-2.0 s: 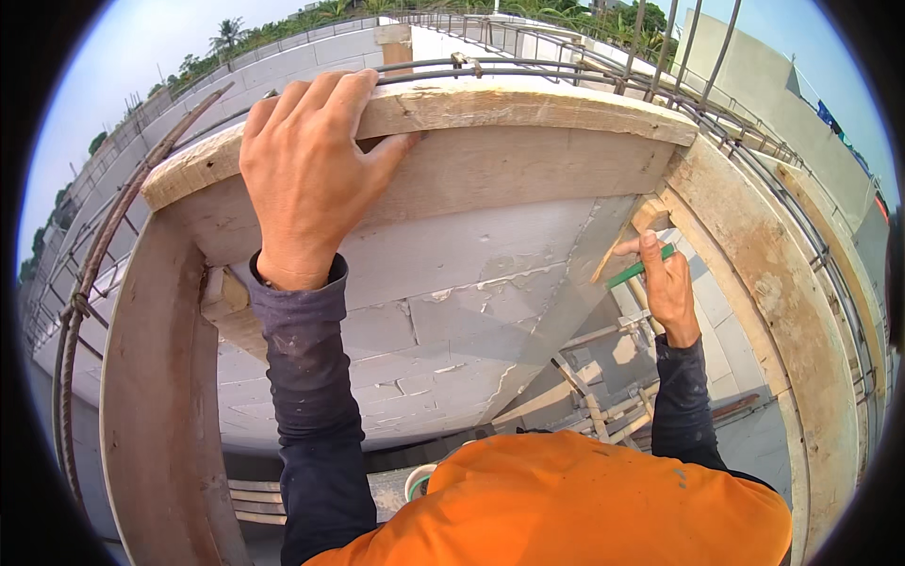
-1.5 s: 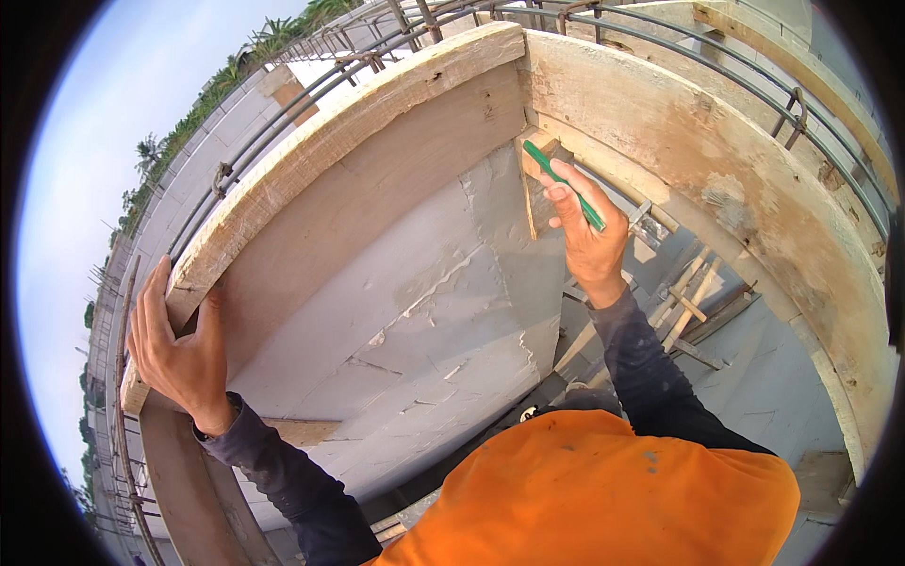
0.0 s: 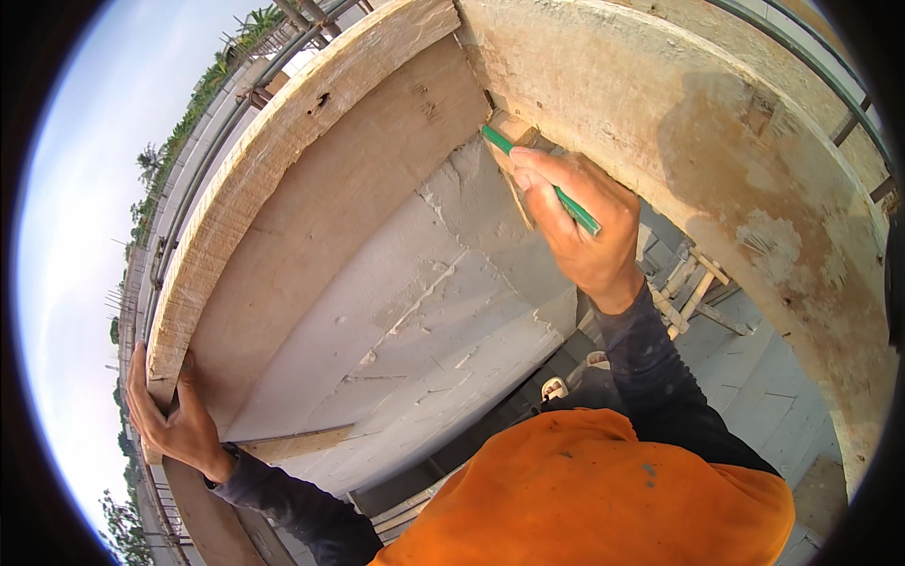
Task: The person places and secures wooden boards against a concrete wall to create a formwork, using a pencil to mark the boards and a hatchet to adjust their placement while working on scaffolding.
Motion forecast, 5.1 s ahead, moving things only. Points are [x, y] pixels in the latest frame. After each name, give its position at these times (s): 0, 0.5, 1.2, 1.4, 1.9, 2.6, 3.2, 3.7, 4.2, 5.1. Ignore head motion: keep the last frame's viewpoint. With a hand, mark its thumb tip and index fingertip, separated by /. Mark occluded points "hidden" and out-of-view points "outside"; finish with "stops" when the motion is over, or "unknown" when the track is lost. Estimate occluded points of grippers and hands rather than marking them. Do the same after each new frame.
green carpenter pencil: [540, 180] [541, 176] [541, 180] [543, 178] [540, 181] [544, 178] [544, 173] [542, 173] [531, 177] [243, 428]
plywood formwork panel with timber edge: [311, 205] [302, 196] [300, 201] [305, 199] [295, 200] [289, 199] [292, 199] [289, 201] [291, 200] [203, 354]
left hand: [175, 368]/[138, 345] [172, 360]/[138, 349] [169, 362]/[137, 351] [170, 357]/[136, 347] [174, 360]/[137, 348] [175, 358]/[137, 346] [175, 358]/[137, 346] [174, 359]/[136, 347] [175, 366]/[139, 355] [170, 316]/[158, 305]
right hand: [533, 178]/[527, 151] [532, 174]/[526, 147] [528, 177]/[520, 154] [528, 175]/[523, 153] [531, 175]/[521, 151] [522, 172]/[537, 156] [522, 164]/[532, 149] [523, 163]/[535, 152] [511, 168]/[520, 158] [278, 428]/[250, 443]

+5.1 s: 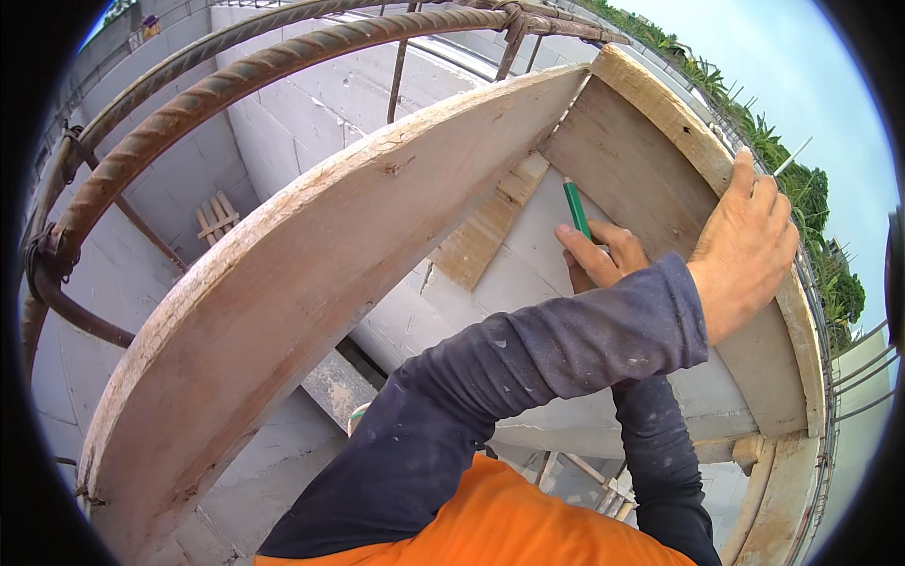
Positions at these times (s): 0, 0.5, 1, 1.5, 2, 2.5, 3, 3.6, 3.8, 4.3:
green carpenter pencil: [580, 219] [603, 209] [590, 186] [595, 190] [591, 186] [577, 180] [599, 199] [605, 212] [599, 207] [593, 213]
plywood formwork panel with timber edge: [686, 212] [704, 197] [710, 200] [718, 201] [716, 201] [707, 193] [720, 204] [707, 210] stops
right hand: [575, 268]/[567, 231] [594, 206]/[593, 188] [577, 179]/[568, 158] [580, 181]/[572, 161] [582, 181]/[571, 161] [567, 177]/[558, 158] [591, 189]/[585, 176] [581, 194]/[587, 179] [576, 190]/[582, 174] [573, 190]/[576, 179]

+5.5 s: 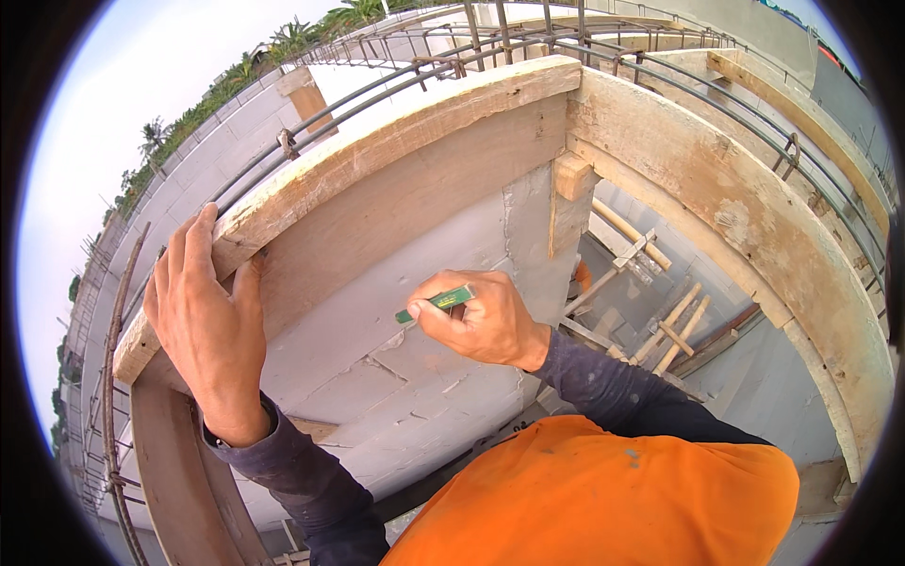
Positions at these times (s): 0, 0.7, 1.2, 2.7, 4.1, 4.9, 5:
green carpenter pencil: [436, 304] [600, 190] [611, 201] [655, 393] [642, 367] [613, 336] [609, 341]
plywood formwork panel with timber edge: [375, 198] [388, 175] [372, 176] [546, 375] [600, 342] [586, 316] [584, 317]
left hand: [236, 267]/[206, 209] [222, 278]/[202, 207] [221, 277]/[206, 205] [517, 375]/[500, 358] [540, 405]/[538, 408] [542, 453]/[510, 442] [541, 452]/[508, 440]
right hand: [429, 304]/[432, 297] [589, 183]/[589, 174] [612, 198]/[599, 184] [640, 387]/[641, 407] [625, 353]/[626, 360] [598, 318]/[599, 323] [597, 321]/[598, 326]

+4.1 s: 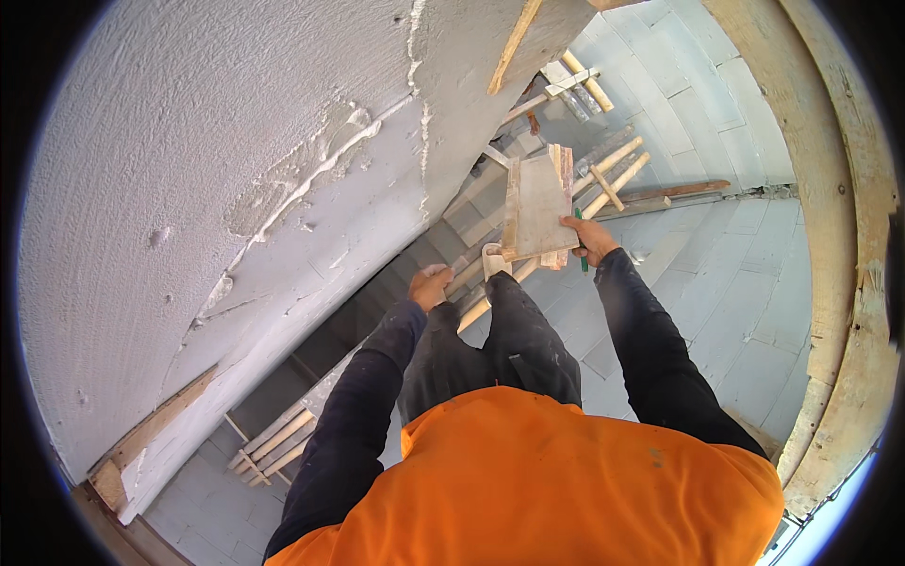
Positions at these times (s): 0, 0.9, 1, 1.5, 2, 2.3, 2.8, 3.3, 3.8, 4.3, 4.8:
green carpenter pencil: [581, 241] [539, 179] [534, 183] [538, 205] [547, 231] [551, 243] [553, 247] [529, 251] [608, 206] [596, 210] [581, 214]
plywood formwork panel with timber edge: [534, 205] [509, 152] [506, 152] [506, 142] [516, 123] [516, 123] [516, 123] [516, 123] hidden hidden hidden
bundle of short wooden boards: [563, 198] [563, 198] [563, 198] [563, 198] [554, 203] [555, 199] [546, 209] [527, 201] [528, 184] [508, 193] [519, 205]
hatchet with wooden handle: [605, 185] [605, 185] [605, 185] [605, 185] [605, 185] [605, 185] [605, 185] [605, 185] [605, 185] [596, 186] [570, 207]
left hand: [450, 270]/[449, 269] [455, 317]/[417, 299] [454, 316]/[415, 297] [454, 313]/[419, 290] [444, 314]/[415, 286] [443, 315]/[413, 287] [467, 291]/[445, 266] [516, 222]/[511, 214] [509, 214]/[500, 212] [502, 225]/[496, 213] [526, 220]/[516, 225]
right hand: [561, 218]/[562, 226] [523, 155]/[524, 161] [521, 157]/[521, 163] [534, 166]/[524, 175] [547, 256]/[558, 258] [539, 245]/[558, 244] [538, 242]/[550, 247] [518, 241]/[524, 248] [602, 204]/[601, 204] [598, 198]/[604, 191] [567, 212]/[566, 217]

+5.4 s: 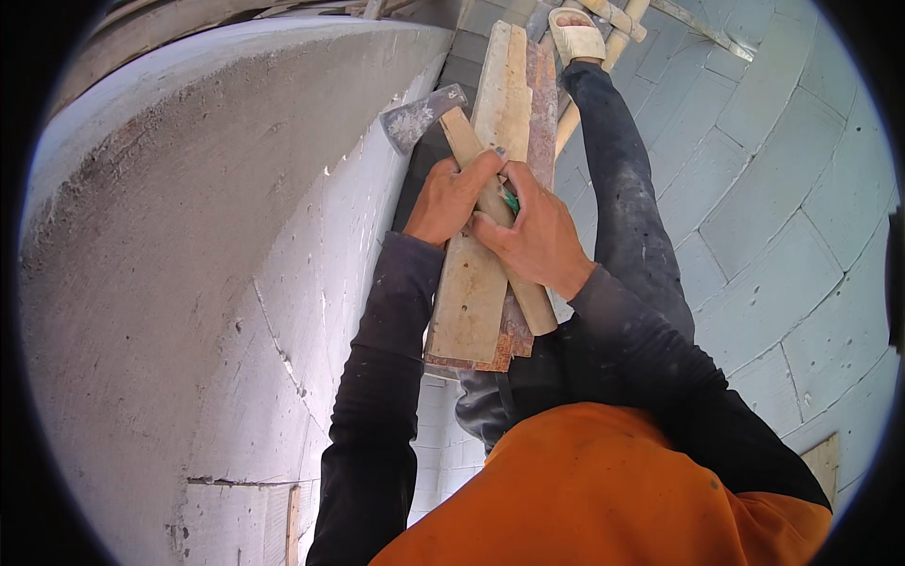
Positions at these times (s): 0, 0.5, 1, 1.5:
bundle of short wooden boards: [495, 205] [521, 243] [550, 202] [526, 240]
hatchet with wooden handle: [478, 184] [488, 235] [536, 212] [526, 220]
left hand: [493, 157]/[487, 180] [509, 202]/[495, 216] [557, 207]/[528, 205] [561, 194]/[525, 184]
right hand: [472, 216]/[497, 171] [705, 376]/[702, 377] [732, 360]/[726, 331] [734, 312]/[722, 289]

